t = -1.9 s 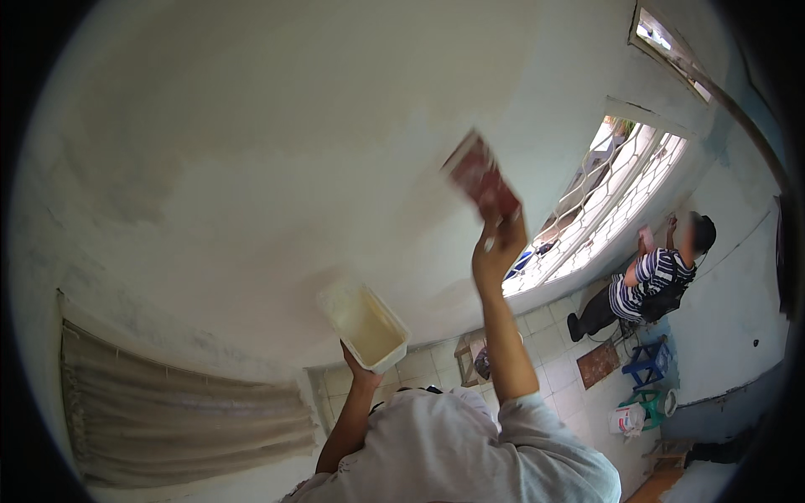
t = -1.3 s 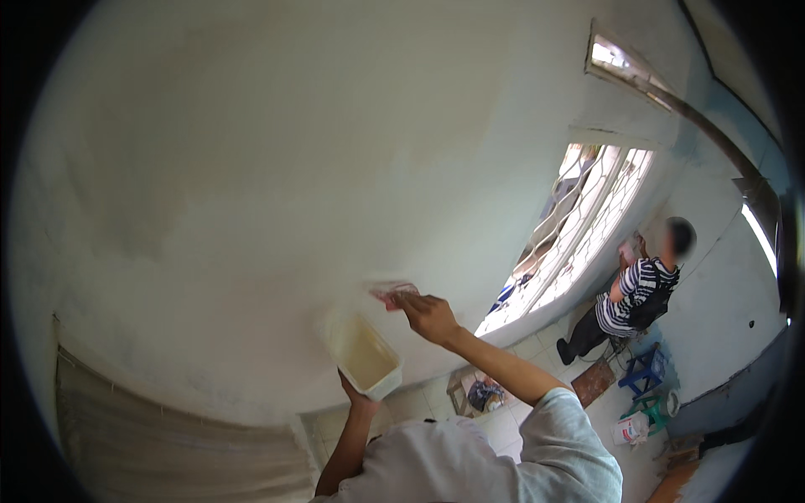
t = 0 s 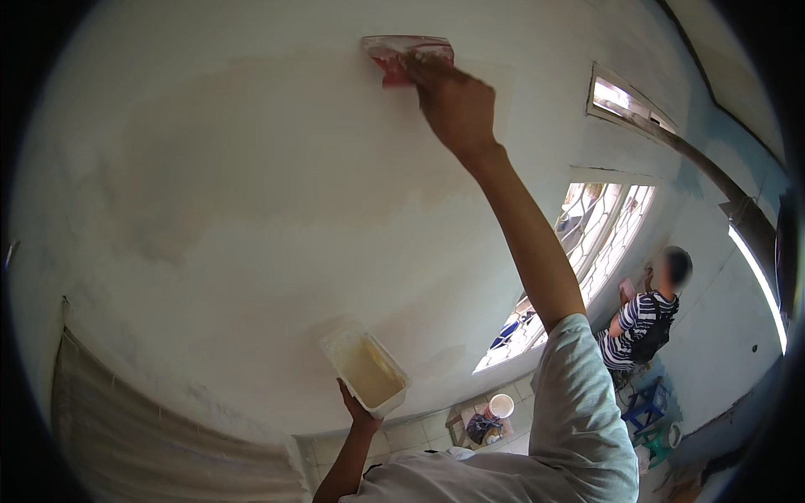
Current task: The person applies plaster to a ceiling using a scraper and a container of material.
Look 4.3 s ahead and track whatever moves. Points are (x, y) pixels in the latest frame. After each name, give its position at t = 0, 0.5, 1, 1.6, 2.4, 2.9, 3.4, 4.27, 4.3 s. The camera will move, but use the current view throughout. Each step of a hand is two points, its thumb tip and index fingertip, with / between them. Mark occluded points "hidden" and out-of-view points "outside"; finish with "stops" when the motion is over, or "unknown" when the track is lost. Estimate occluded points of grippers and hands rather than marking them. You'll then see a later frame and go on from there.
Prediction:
red plastic scraper: (405, 58) (374, 349) (337, 433) (321, 445) (330, 382) (276, 338) (75, 132) (102, 106) (106, 113)
plastic tub of plaster: (366, 371) (338, 416) (341, 440) (326, 447) (299, 422) (294, 419) (279, 437) (276, 444) (277, 444)
left hand: (341, 380)/(362, 365) (293, 428)/(313, 405) (304, 463)/(313, 433) (292, 471)/(308, 439) (279, 441)/(289, 408) (270, 448)/(278, 417) (268, 472)/(266, 440) stops
right hand: (429, 83)/(410, 60) (397, 355)/(393, 352) (353, 441)/(335, 430) (337, 448)/(313, 437) (346, 369)/(327, 370) (295, 336)/(277, 318) (101, 132)/(87, 126) (126, 120)/(114, 113) (130, 115)/(119, 108)

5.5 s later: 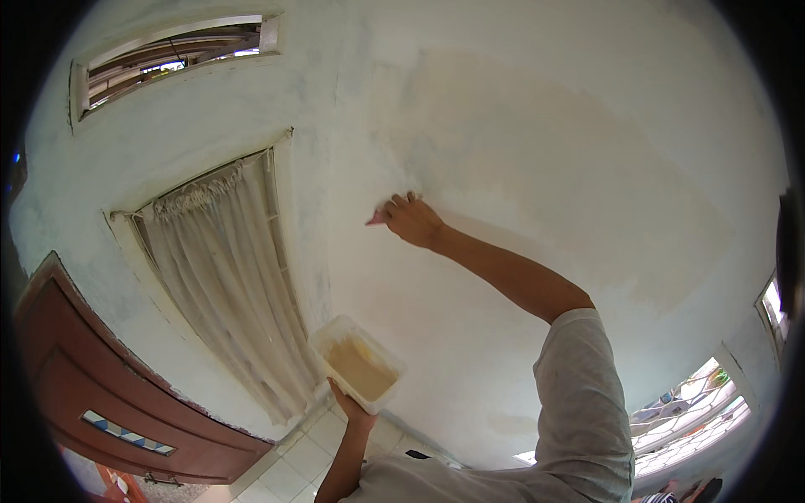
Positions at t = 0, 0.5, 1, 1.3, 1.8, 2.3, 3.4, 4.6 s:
red plastic scraper: (380, 215) (392, 119) (365, 61) (383, 141) (365, 303) (362, 386) (398, 321) (348, 96)
plastic tub of plaster: (357, 365) (351, 366) (354, 364) (347, 375) (341, 376) (353, 385) (357, 384) (337, 386)
left hand: (330, 379)/(350, 360) (326, 383)/(343, 364) (327, 381)/(344, 362) (321, 392)/(338, 373) (307, 391)/(322, 371) (320, 394)/(338, 377) (332, 390)/(348, 372) (320, 400)/(337, 386)
right hand: (393, 222)/(390, 210) (410, 130)/(405, 120) (383, 73)/(380, 63) (370, 158)/(376, 131) (382, 295)/(379, 298) (370, 397)/(373, 387) (416, 319)/(399, 313) (361, 108)/(355, 96)

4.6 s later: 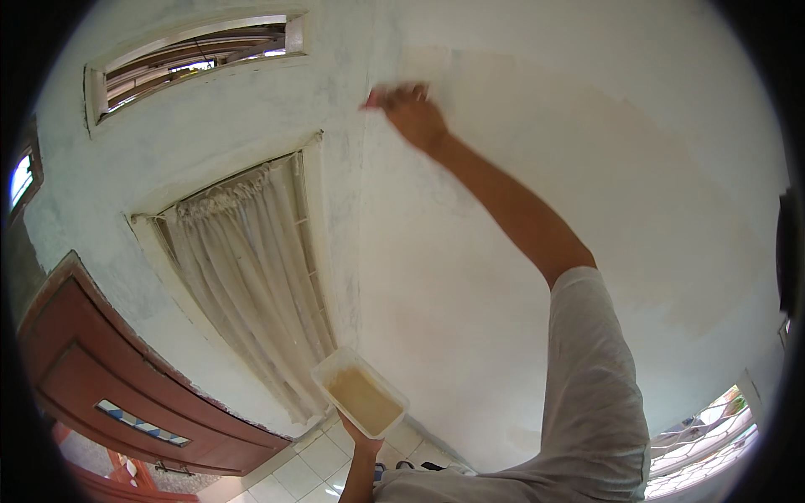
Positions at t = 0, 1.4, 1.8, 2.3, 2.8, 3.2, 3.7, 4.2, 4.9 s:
red plastic scraper: (382, 97) (396, 188) (436, 152) (392, 73) (384, 248) (433, 71) (414, 309) (409, 395) (398, 408)
plastic tub of plaster: (360, 394) (353, 393) (358, 393) (353, 394) (348, 397) (357, 391) (366, 389) (383, 398) (393, 406)
left hand: (341, 407)/(359, 394) (334, 405)/(352, 390) (338, 404)/(355, 388) (329, 407)/(346, 390) (328, 411)/(345, 395) (337, 404)/(355, 388) (338, 396)/(360, 381) (350, 398)/(371, 385) (357, 402)/(386, 391)
right hand: (397, 109)/(390, 96) (394, 206)/(392, 188) (427, 169)/(430, 144) (397, 86)/(396, 70) (384, 255)/(380, 244) (435, 91)/(430, 78) (418, 317)/(419, 309) (422, 398)/(427, 396) (404, 409)/(412, 408)

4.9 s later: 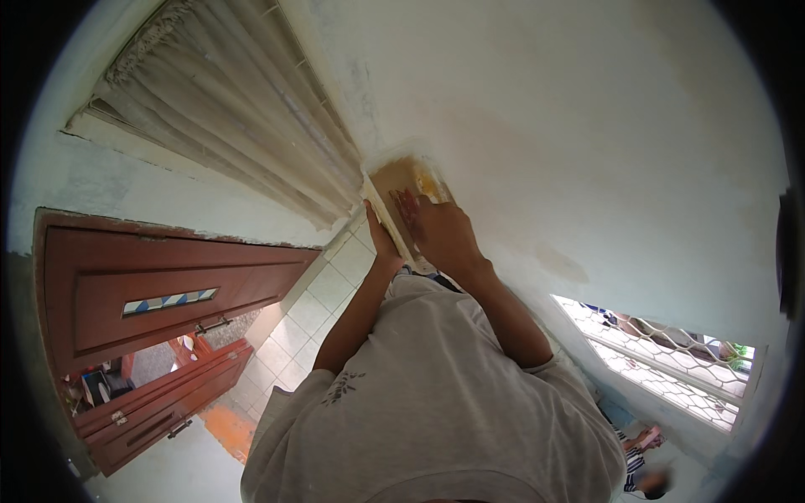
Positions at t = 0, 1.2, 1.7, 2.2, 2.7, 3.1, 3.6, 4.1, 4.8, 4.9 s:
red plastic scraper: (407, 211) (458, 112) hidden outside hidden outside outside hidden (377, 53) (375, 74)
plastic tub of plaster: (407, 205) (388, 186) (357, 209) (346, 225) (349, 213) (347, 206) (346, 202) (351, 196) (357, 192) (360, 193)
left hand: (363, 203)/(399, 186) (357, 199)/(382, 175) (328, 228)/(344, 201) (327, 248)/(337, 223) (324, 236)/(337, 208) (324, 230)/(338, 203) (319, 225)/(336, 199) (320, 221)/(339, 193) (321, 213)/(343, 188) (319, 213)/(341, 189)
right hand: (414, 213)/(425, 211) (484, 124)/(472, 84) unknown

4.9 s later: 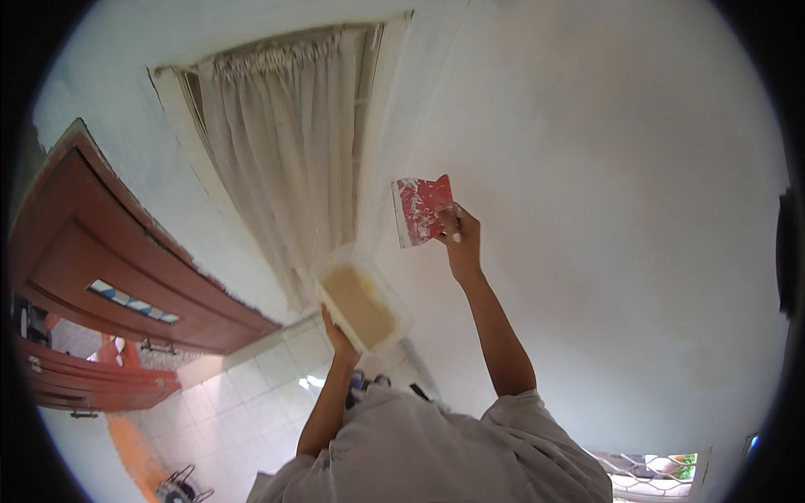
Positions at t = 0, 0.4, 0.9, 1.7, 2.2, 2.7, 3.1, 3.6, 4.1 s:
red plastic scraper: (423, 209) (407, 336) (421, 349) (353, 340) (325, 356) (313, 366) (321, 374) (330, 382) (323, 382)
plastic tub of plaster: (362, 301) (383, 335) (386, 348) (340, 336) (313, 352) (302, 367) (315, 383) stops
round metal stool: hidden hidden hidden (355, 389) (355, 389) (355, 389) (359, 400) (356, 394) (344, 365)
left hand: (322, 305)/(345, 291) (346, 319)/(372, 317) (362, 333)/(388, 332) (327, 331)/(342, 332) (304, 346)/(317, 347) (297, 362)/(309, 360) (310, 377)/(323, 372) (313, 380)/(329, 377) (305, 380)/(321, 378)
right hand: (441, 208)/(435, 210) (416, 344)/(418, 332) (429, 371)/(432, 352) (436, 391)/(437, 386) (371, 377)/(371, 373) (356, 386)/(360, 383) (346, 391)/(347, 385) (346, 384)/(349, 379) (345, 349)/(348, 343)

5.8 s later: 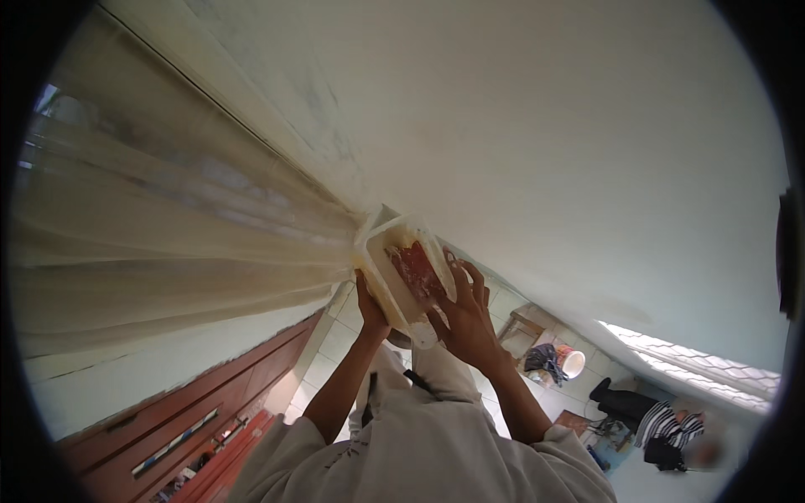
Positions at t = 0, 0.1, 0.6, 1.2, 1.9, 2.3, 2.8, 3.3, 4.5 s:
red plastic scraper: (415, 269) (425, 263) (397, 249) (378, 216) (430, 189) (479, 175) (499, 117) (517, 76) hidden
plastic tub of plaster: (404, 274) (412, 270) (394, 248) (380, 209) (374, 197) (384, 188) (381, 174) (369, 168) (354, 127)
left hand: (355, 272)/(382, 257) (352, 268)/(383, 251) (311, 258)/(355, 235) (313, 218)/(359, 196) (298, 196)/(353, 171) (307, 193)/(375, 166) (297, 180)/(368, 150) (274, 189)/(347, 157) (242, 165)/(316, 126)
right hand: (435, 313)/(434, 282) (443, 311)/(443, 268) (436, 304)/(433, 247) (406, 249)/(403, 203) (533, 191)/(543, 130) (599, 216)/(577, 158) (601, 214)/(612, 129) (645, 140)/(619, 159) unknown

